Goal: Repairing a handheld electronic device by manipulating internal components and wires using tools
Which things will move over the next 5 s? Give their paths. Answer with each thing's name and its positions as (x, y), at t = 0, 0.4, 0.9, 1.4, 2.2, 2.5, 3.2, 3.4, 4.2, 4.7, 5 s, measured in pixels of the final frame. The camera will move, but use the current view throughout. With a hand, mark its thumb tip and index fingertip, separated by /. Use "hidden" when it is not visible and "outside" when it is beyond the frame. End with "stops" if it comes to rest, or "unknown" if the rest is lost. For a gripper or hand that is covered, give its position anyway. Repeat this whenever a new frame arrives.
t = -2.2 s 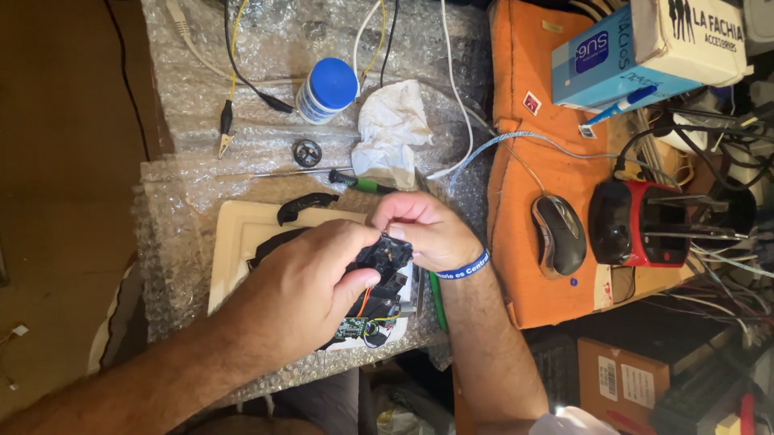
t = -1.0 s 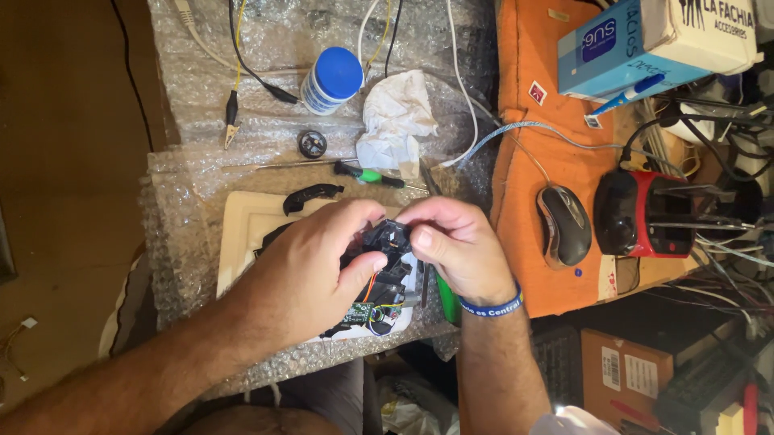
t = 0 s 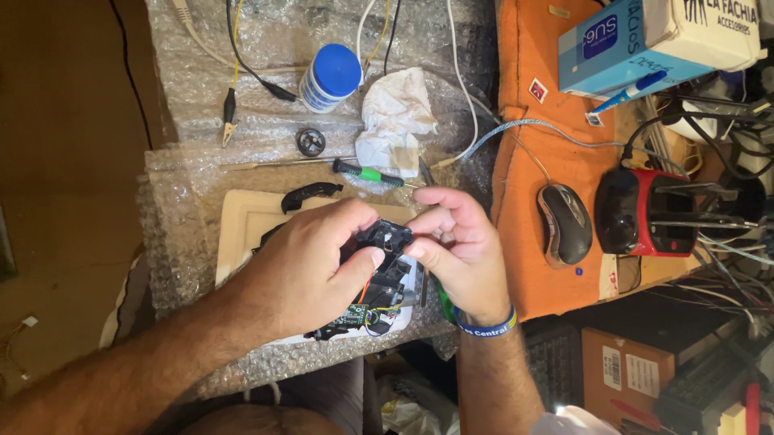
black opened electronic device with circuit board and wires: (382, 273) (382, 274) (380, 274) (375, 275) (360, 269) (360, 269) (358, 270) (357, 270) (356, 271) (359, 275) (360, 277)
left hand: (374, 256)/(366, 240) (376, 257)/(364, 243) (371, 255)/(361, 241) (366, 254)/(361, 235) (350, 219)/(367, 207) (347, 218)/(367, 205) (347, 219)/(369, 205) (345, 217)/(370, 204) (344, 218)/(366, 205) (352, 226)/(375, 211) (351, 229)/(373, 218)
right hand: (409, 247)/(419, 199) (404, 250)/(420, 196) (401, 247)/(414, 186) (395, 245)/(414, 175) (386, 231)/(397, 170) (386, 232)/(400, 169) (373, 237)/(389, 164) (372, 232)/(387, 166) (381, 226)/(383, 174) (399, 208)/(378, 192) (386, 222)/(377, 212)

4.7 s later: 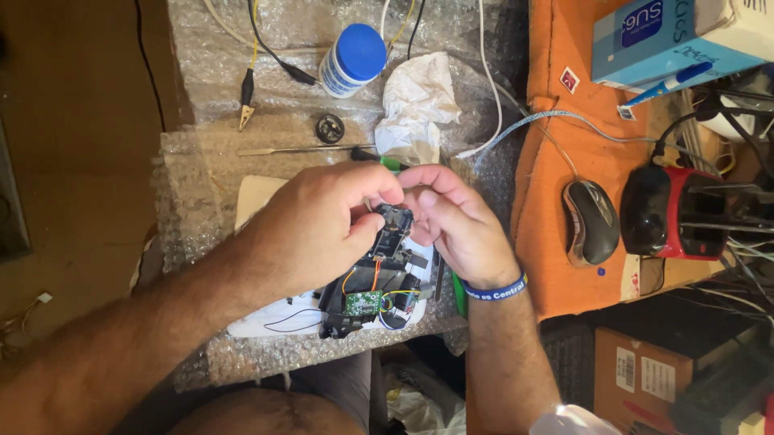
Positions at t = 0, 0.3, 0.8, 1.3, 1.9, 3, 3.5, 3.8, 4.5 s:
black opened electronic device with circuit board and wires: (377, 267) (379, 268) (381, 268) (386, 266) (393, 263) (405, 261) (409, 261) (414, 260) (409, 268)
left hand: (372, 216)/(397, 201) (371, 219)/(395, 208) (372, 225)/(393, 208) (375, 228)/(397, 206) (392, 244)/(402, 208) (392, 258)/(412, 211) (397, 254)/(414, 217) (404, 248)/(416, 218) (400, 270)/(412, 230)
right hand: (420, 199)/(399, 182) (406, 212)/(397, 202) (412, 214)/(403, 210) (413, 218)/(403, 216) (415, 213)/(402, 217) (417, 227)/(410, 228) (416, 231)/(419, 227) (420, 233)/(419, 231) (424, 243)/(423, 247)

